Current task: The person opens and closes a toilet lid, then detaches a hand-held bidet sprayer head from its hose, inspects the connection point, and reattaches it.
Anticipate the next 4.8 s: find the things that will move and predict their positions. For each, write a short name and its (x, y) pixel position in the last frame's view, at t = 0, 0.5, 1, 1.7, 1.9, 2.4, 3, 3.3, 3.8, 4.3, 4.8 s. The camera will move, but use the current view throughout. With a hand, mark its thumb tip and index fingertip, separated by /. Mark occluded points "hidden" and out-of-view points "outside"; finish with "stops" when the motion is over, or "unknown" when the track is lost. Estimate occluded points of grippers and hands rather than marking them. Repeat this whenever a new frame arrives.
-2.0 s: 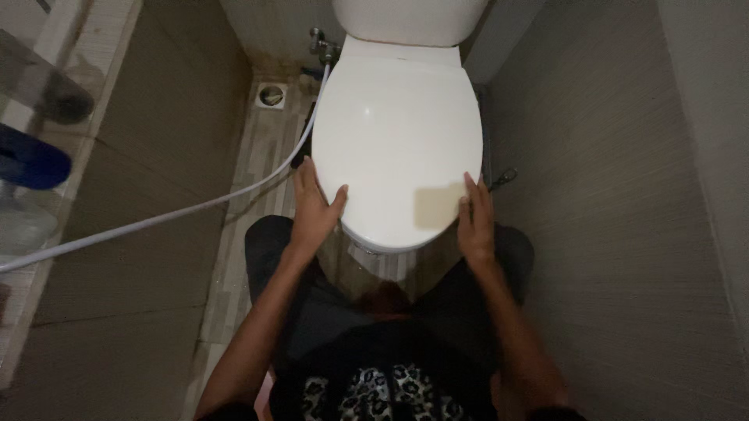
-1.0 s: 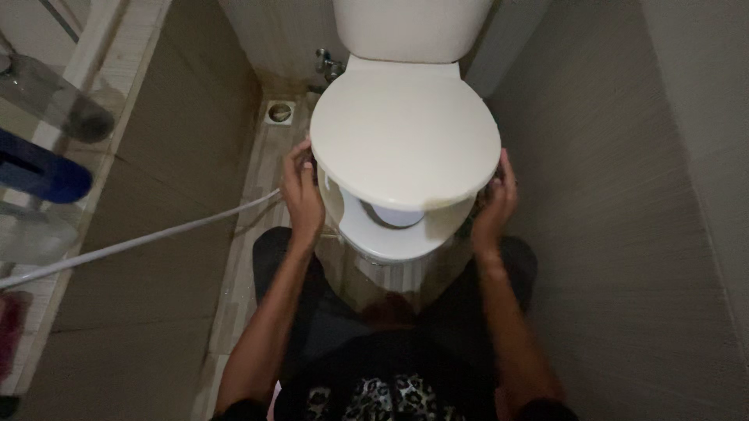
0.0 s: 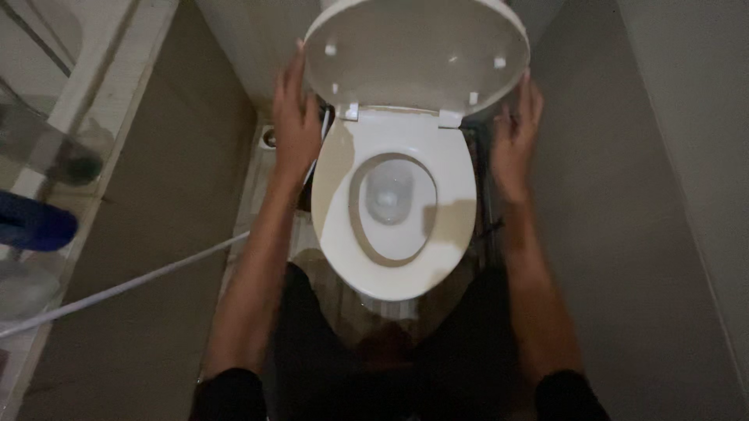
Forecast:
white toilet seat ring: (393, 208) (393, 208) (393, 208) (393, 210) (391, 214) (390, 219) (390, 218) (391, 219) (394, 222) (393, 226) (398, 209)
left hand: (308, 98)/(298, 50) (314, 58)/(301, 12) (329, 89)/(324, 43) (324, 199)/(322, 178) (322, 217)/(318, 195) (321, 237)/(314, 216) (323, 244)/(311, 220) (323, 247)/(311, 221) (320, 265)/(308, 244) (312, 266)/(313, 251) (301, 243)/(303, 223)
right hand: (502, 111)/(525, 75) (501, 71)/(517, 33) (482, 92)/(495, 56) (472, 204)/(477, 186) (466, 212)/(474, 194) (464, 239)/(473, 222) (468, 241)/(475, 224) (469, 244)/(477, 229) (466, 262)/(469, 251) (501, 288)/(470, 254) (493, 258)/(492, 236)

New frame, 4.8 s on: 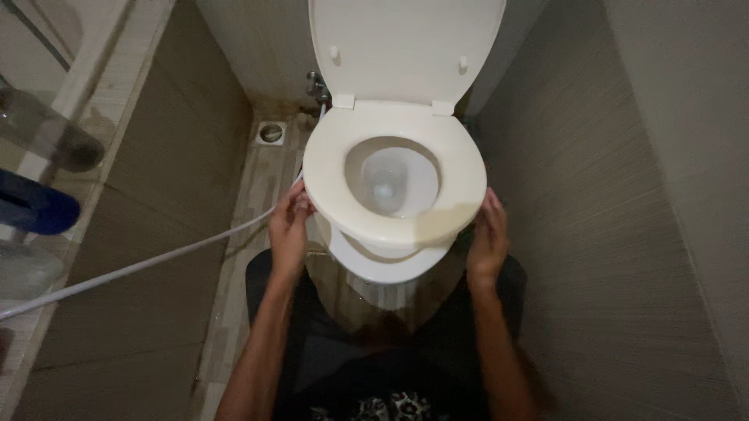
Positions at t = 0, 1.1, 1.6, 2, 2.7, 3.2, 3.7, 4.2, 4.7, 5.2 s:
white toilet seat ring: (394, 175) (410, 32) (404, 19) (409, 29) (397, 68) stops
left hand: (303, 199)/(305, 181) (300, 61)/(306, 4) (303, 21)/outside (324, 22)/outside (332, 144)/(346, 115) (349, 206)/(357, 197) (334, 234)/(337, 217) (318, 235)/(322, 222) (201, 266)/(200, 254) (51, 368)/(27, 360)
right hand: (484, 214)/(483, 193) (489, 86)/(513, 36) (489, 41)/outside (479, 50)/(500, 9) (475, 154)/(472, 136) (456, 207)/(456, 197) (457, 234)/(455, 219) (427, 229)/(427, 204) (295, 231)/(280, 201) (124, 314)/(89, 290)

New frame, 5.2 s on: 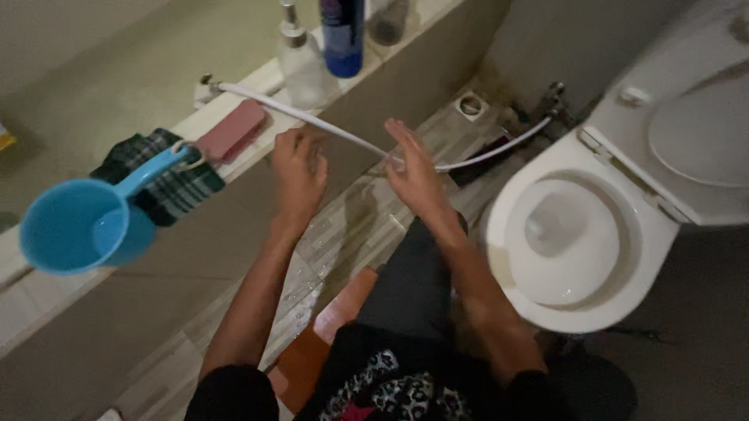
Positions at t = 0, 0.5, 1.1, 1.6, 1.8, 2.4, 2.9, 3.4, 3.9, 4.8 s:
white bidet sprayer with hose: (275, 105) (260, 95) (266, 78) (247, 45) (253, 50) (306, 120) (437, 141) (516, 175) (568, 219) (571, 234)
left hand: (321, 155)/(319, 137) (274, 145)/(263, 119) (268, 115)/(258, 92) (242, 52)/(258, 46) (246, 53)/(267, 48) (294, 102)/(340, 104) (496, 105)/(492, 133) (601, 177)/(583, 185) (667, 227)/(654, 245) (669, 246)/(651, 263)
right hand: (388, 160)/(387, 123) (316, 133)/(317, 123) (325, 113)/(319, 119) (347, 134)/(345, 139) (363, 149)/(362, 149) (424, 232)/(429, 226) (469, 278)/(471, 281) (516, 320)/(520, 319) (574, 354)/(586, 368) (567, 356)/(581, 370)

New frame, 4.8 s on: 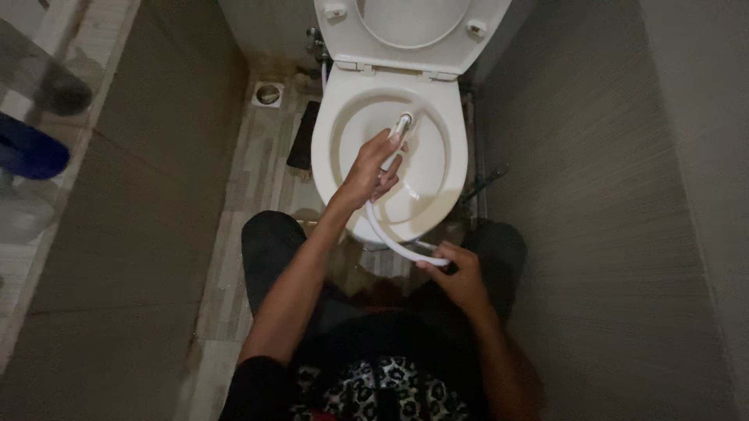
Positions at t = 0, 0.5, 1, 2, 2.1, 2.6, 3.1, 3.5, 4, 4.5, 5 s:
white bidet sprayer with hose: (392, 152) (406, 170) (368, 160) (364, 176) (369, 180) (379, 175) (357, 151) (354, 148) (345, 146) (370, 142) (369, 145)
left hand: (395, 134)/(403, 153) (411, 152)/(418, 173) (367, 144)/(378, 163) (366, 159)/(368, 180) (374, 165)/(377, 185) (380, 153)/(401, 168) (355, 133)/(375, 141) (351, 136)/(369, 139) (339, 130)/(360, 129) (366, 130)/(386, 130) (364, 129)/(383, 136)
right hand: (420, 263)/(436, 264) (421, 275)/(435, 271) (416, 268)/(425, 262) (415, 264)/(423, 255) (414, 265)/(422, 260) (414, 272)/(424, 263) (411, 261)/(422, 259) stops

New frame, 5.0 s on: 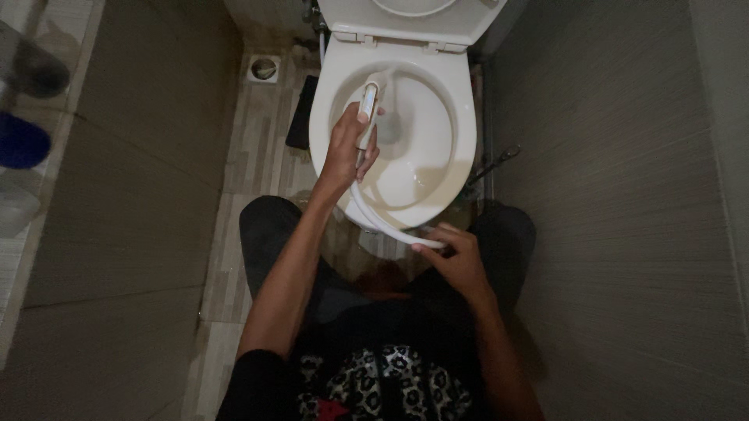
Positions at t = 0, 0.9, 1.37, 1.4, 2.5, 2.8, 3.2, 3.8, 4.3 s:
white bidet sprayer with hose: (366, 125) (371, 137) (380, 143) (380, 143) (352, 162) (372, 175) (372, 154) (350, 136) (351, 137)
left hand: (360, 107)/(381, 114) (371, 118)/(381, 132) (380, 125)/(394, 141) (381, 126)/(397, 141) (359, 140)/(356, 174) (377, 154)/(373, 186) (369, 130)/(376, 165) (339, 121)/(354, 138) (346, 122)/(359, 137)

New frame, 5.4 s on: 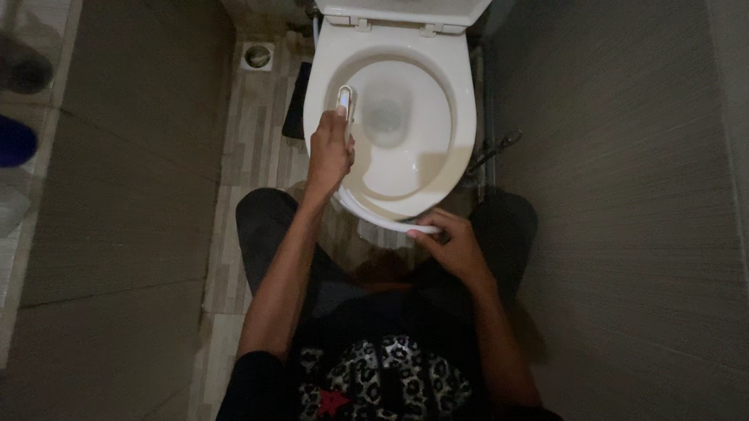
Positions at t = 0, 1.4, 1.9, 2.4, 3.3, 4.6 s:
white bidet sprayer with hose: (344, 123) (354, 144) (346, 124) (356, 123) (351, 118) (387, 151)
left hand: (340, 106)/(351, 129) (356, 128)/(355, 156) (344, 107)/(350, 123) (355, 109)/(362, 123) (347, 104)/(357, 116) (388, 131)/(387, 157)
right hand: (411, 235)/(417, 230) (406, 244)/(416, 238) (410, 240)/(414, 234) (410, 245)/(415, 237) (411, 241)/(418, 233) (409, 255)/(416, 246)

